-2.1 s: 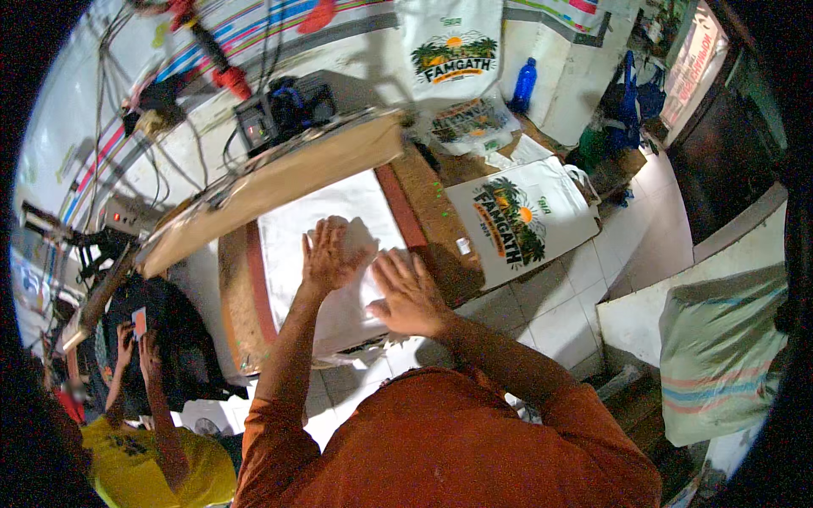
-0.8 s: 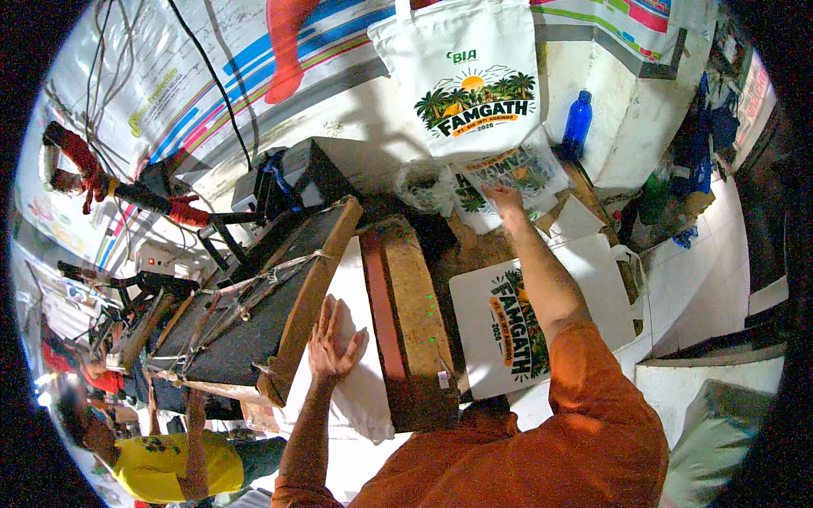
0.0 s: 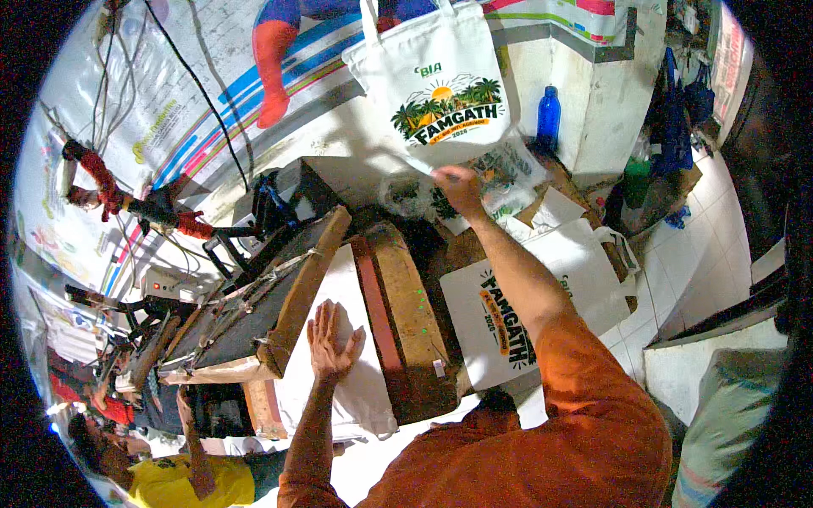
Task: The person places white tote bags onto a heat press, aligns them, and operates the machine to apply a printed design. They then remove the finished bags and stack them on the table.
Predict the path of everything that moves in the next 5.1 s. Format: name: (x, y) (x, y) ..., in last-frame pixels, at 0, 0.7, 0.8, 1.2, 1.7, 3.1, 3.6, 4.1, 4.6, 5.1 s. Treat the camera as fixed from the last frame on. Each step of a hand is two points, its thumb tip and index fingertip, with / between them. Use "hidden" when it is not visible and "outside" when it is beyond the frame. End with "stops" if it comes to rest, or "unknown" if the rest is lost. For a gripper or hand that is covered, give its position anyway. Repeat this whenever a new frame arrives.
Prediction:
white tote bag: (340, 356) (314, 366) (314, 366) (314, 366) (314, 366) (327, 362) (331, 359) (334, 354) stops
printed transfer film: (489, 175) (385, 370) (378, 383) (330, 371) (320, 345) (321, 340) (322, 338) (322, 333) stops
left hand: (358, 331)/(334, 304) (359, 385)/(365, 372) (339, 398)/(345, 387) (291, 372)/(294, 362) (290, 316)/(268, 300) (313, 389)/(296, 369) (312, 385)/(291, 364) (248, 411)/(235, 401) (310, 379)/(296, 359) (307, 377)/(297, 356)
right hand: (434, 173)/(438, 172) (375, 422)/(371, 414) (379, 430)/(375, 420) (390, 440)/(396, 426) (363, 402)/(363, 382) (369, 383)/(360, 356) (371, 379)/(368, 356) (450, 373)/(453, 357) (361, 383)/(354, 361) (361, 382)/(354, 360)

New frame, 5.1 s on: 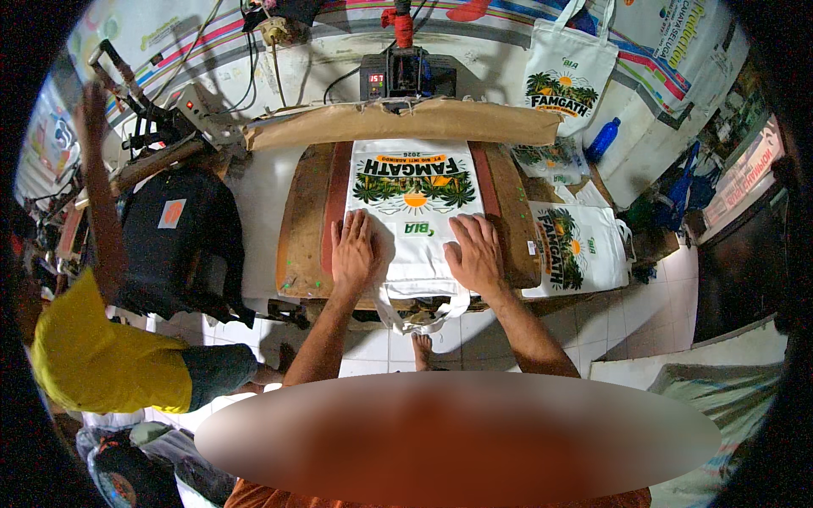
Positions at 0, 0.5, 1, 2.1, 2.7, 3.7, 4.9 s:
left hand: (366, 238)/(363, 213) (369, 243)/(357, 217) (369, 243)/(359, 221) (228, 273)/(218, 263) (230, 292)/(224, 284) (309, 388)/(303, 384) (317, 389)/(319, 386)
right hand: (449, 247)/(456, 221) (452, 247)/(458, 221) (452, 247)/(460, 222) (592, 261)/(593, 251) (609, 292)/(607, 284) (585, 300)/(583, 293) (562, 313)/(562, 308)

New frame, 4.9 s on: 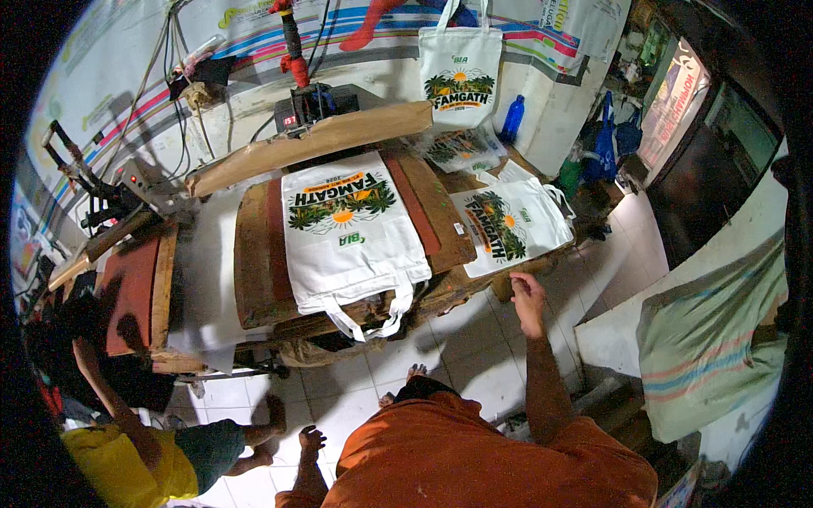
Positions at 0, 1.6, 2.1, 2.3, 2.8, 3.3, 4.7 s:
heat press upper platen with lever: (311, 140) hidden hidden hidden (270, 207) (321, 220) (338, 212)
left hand: (312, 425)/(313, 423) (316, 425)/(321, 422) (323, 428)/(326, 430) (301, 383)/(308, 387) (279, 179)/(276, 143) (377, 259)/(375, 229) (297, 247)/(309, 243)

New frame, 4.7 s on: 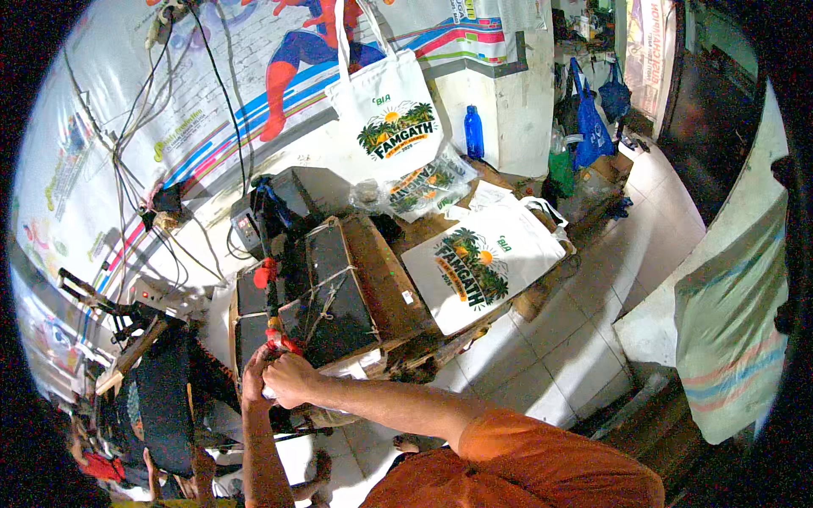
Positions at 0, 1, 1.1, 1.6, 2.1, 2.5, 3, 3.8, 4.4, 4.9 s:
white tote bag: (322, 323) (322, 323) (322, 323) (322, 323) (322, 323) (322, 323) (314, 319) (406, 314) (525, 234) (506, 252)
printed transfer film: (304, 303) (304, 303) (304, 303) (304, 303) (304, 303) (304, 303) (304, 303) (394, 302) (507, 306) (511, 284)
heat press upper platen with lever: (302, 302) (315, 304) (314, 304) (317, 305) (251, 285) (263, 274) (240, 265) stops
left hand: (264, 350)/(275, 342) (275, 357)/(282, 339) (276, 359)/(283, 338) (290, 363)/(286, 341) (206, 346)/(224, 323) (357, 406)/(357, 388) (386, 379)/(385, 379) (290, 371)/(303, 357) (453, 403)/(442, 374) (451, 365)/(453, 359)
right hand: (284, 393)/(285, 384) (293, 396)/(295, 383) (296, 396)/(298, 382) (293, 400)/(304, 388) (201, 359)/(207, 345) (143, 147)/(143, 121) (257, 287)/(254, 278) (288, 143)/(306, 118) outside outside

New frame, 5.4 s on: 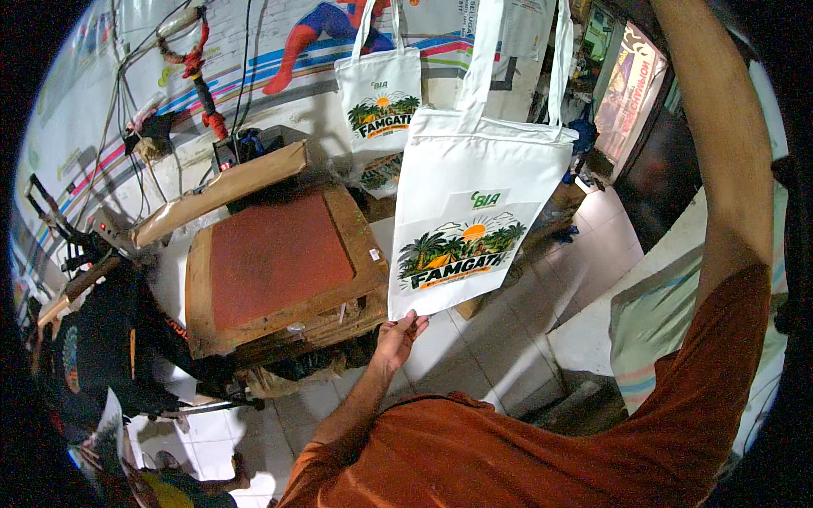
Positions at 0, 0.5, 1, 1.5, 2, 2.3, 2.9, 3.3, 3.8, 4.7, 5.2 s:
white tote bag: (476, 203) (487, 194) (484, 214) (477, 158) (479, 186) (427, 227) (295, 268) (287, 273) stops
printed transfer film: (462, 244) (469, 234) hidden hidden hidden hidden (222, 297) (259, 287) stops
left hand: (410, 313)/(414, 308) (415, 289)/(420, 283) (445, 280)/(441, 268) (452, 283)/(429, 258) (430, 272)/(431, 270) (363, 322)/(365, 325) (166, 337)/(162, 320) (231, 366)/(233, 342) (372, 302)/(366, 270) (381, 259)/(373, 246) (380, 265)/(373, 249)
right hand: outside outside outside outside outside (508, 11)/(498, 12) (443, 123)/(431, 104) (411, 185)/(404, 180) (418, 239)/(414, 227) (408, 239)/(395, 232) (409, 236)/(399, 233)

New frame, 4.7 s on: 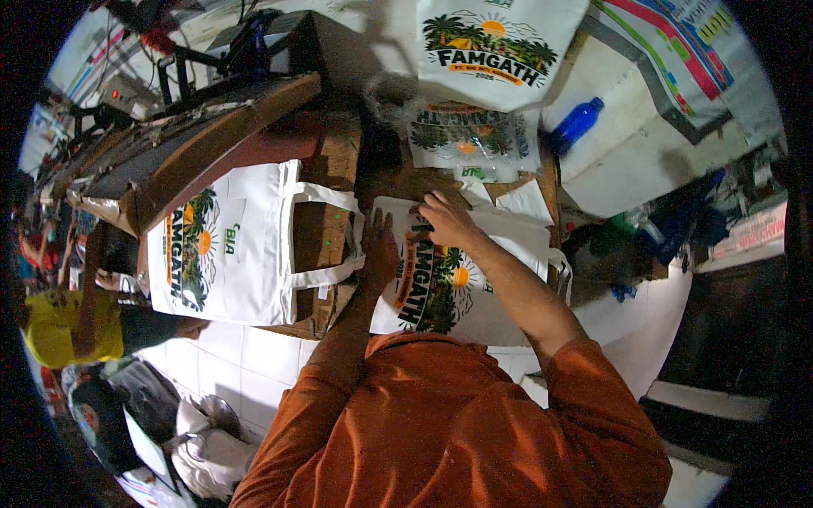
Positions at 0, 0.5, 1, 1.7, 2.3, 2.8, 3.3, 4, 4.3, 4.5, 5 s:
clear transfer backing film: (442, 267) (441, 265) (446, 265) (459, 266) (453, 280) (461, 290) (472, 294) (443, 252) (450, 255) (465, 258) (478, 274)
left hand: (389, 235)/(389, 213) (384, 240)/(387, 217) (381, 236)/(387, 215) (378, 246)/(381, 225) (359, 263)/(373, 248) (391, 276)/(386, 256) (398, 276)/(391, 251) (389, 270)/(388, 240) (383, 265)/(388, 243) (400, 277)/(388, 247) (404, 288)/(390, 250)
right hand: (433, 233)/(424, 213) (433, 235)/(422, 224) (444, 261)/(436, 253) (447, 288)/(440, 281) (454, 301)/(448, 295) (471, 326)/(466, 320) (486, 338)/(481, 334) (502, 343)/(502, 338) (422, 296)/(439, 291) (413, 283)/(433, 276) (462, 302)/(464, 303)

